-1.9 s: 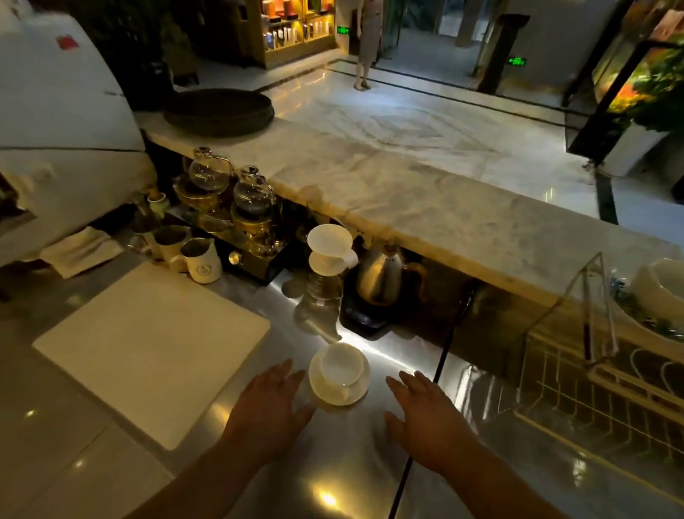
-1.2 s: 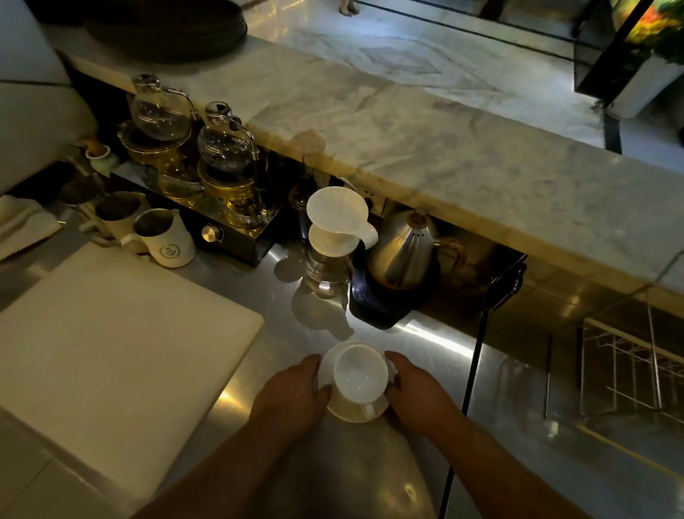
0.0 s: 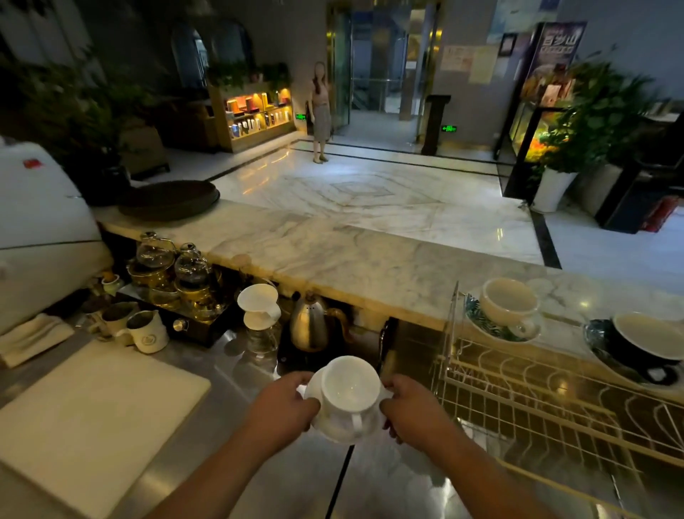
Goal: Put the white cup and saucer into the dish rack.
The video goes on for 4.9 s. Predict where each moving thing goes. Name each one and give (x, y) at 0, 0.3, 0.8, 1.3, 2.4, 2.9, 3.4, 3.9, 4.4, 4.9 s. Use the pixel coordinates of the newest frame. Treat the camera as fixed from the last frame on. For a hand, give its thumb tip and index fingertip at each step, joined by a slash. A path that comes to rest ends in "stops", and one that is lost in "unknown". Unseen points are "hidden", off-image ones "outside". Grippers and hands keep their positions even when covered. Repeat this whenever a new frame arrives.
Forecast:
white cup and saucer: (348, 395) (401, 403) (522, 413) (593, 407) (577, 382) (569, 379) (578, 378) stops
left hand: (317, 405)/(322, 379) (364, 415)/(370, 392) (481, 420)/(489, 397) (557, 408)/(565, 388) (541, 376)/(544, 356) (537, 372)/(538, 351) (559, 390)/(537, 361) (583, 410)/(544, 364) (549, 347)/(528, 347) (550, 328)/(533, 345)
right hand: (386, 404)/(381, 386) (448, 419)/(435, 402) (578, 434)/(560, 411) (641, 431)/(628, 412) (626, 408)/(621, 389) (622, 407)/(603, 383) (622, 412)/(609, 385) (616, 419)/(617, 380) outside (669, 369)/(672, 381)

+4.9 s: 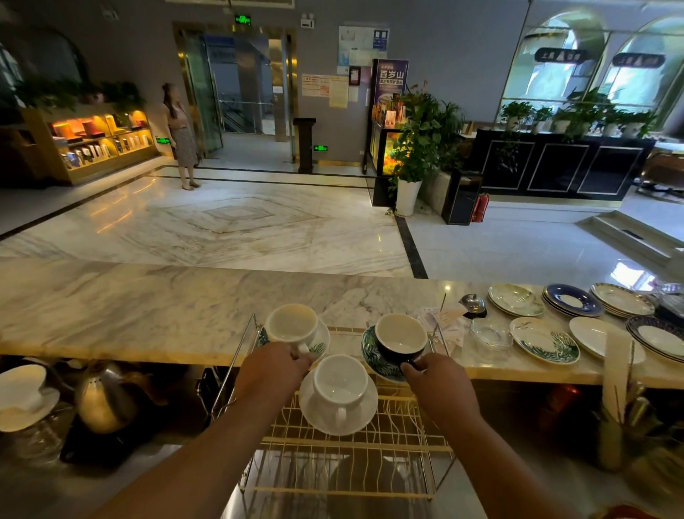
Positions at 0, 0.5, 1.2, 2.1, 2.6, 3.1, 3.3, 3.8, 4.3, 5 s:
left hand: (315, 350)/(299, 372) (291, 355)/(281, 371) (315, 332)/(292, 302) (321, 337)/(302, 314) (327, 393)/(320, 365) (326, 395)/(320, 368) (325, 417)/(313, 381) (324, 420)/(309, 378) (318, 411)/(308, 378) (308, 358)/(296, 341)
right hand: (403, 363)/(406, 373) (399, 364)/(402, 379) (385, 337)/(399, 300) (369, 349)/(386, 313) (343, 408)/(356, 363) (343, 408)/(359, 367) (347, 422)/(365, 373) (351, 427)/(370, 373) (352, 426)/(371, 371) (373, 377)/(379, 347)

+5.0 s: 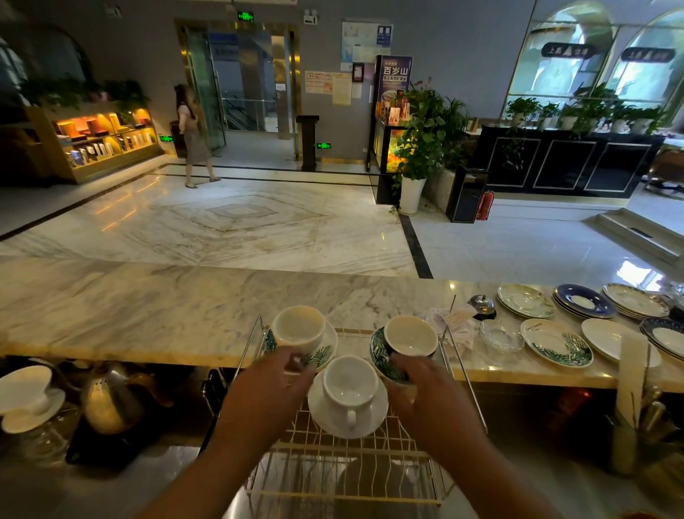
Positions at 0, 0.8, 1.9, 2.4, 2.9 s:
left hand: (317, 363)/(305, 344) (322, 337)/(300, 298) (336, 403)/(325, 368) (325, 420)/(314, 389) (324, 433)/(312, 387)
right hand: (384, 383)/(390, 351) (387, 346)/(407, 304) (365, 418)/(379, 372) (368, 433)/(384, 389) (367, 435)/(383, 390)

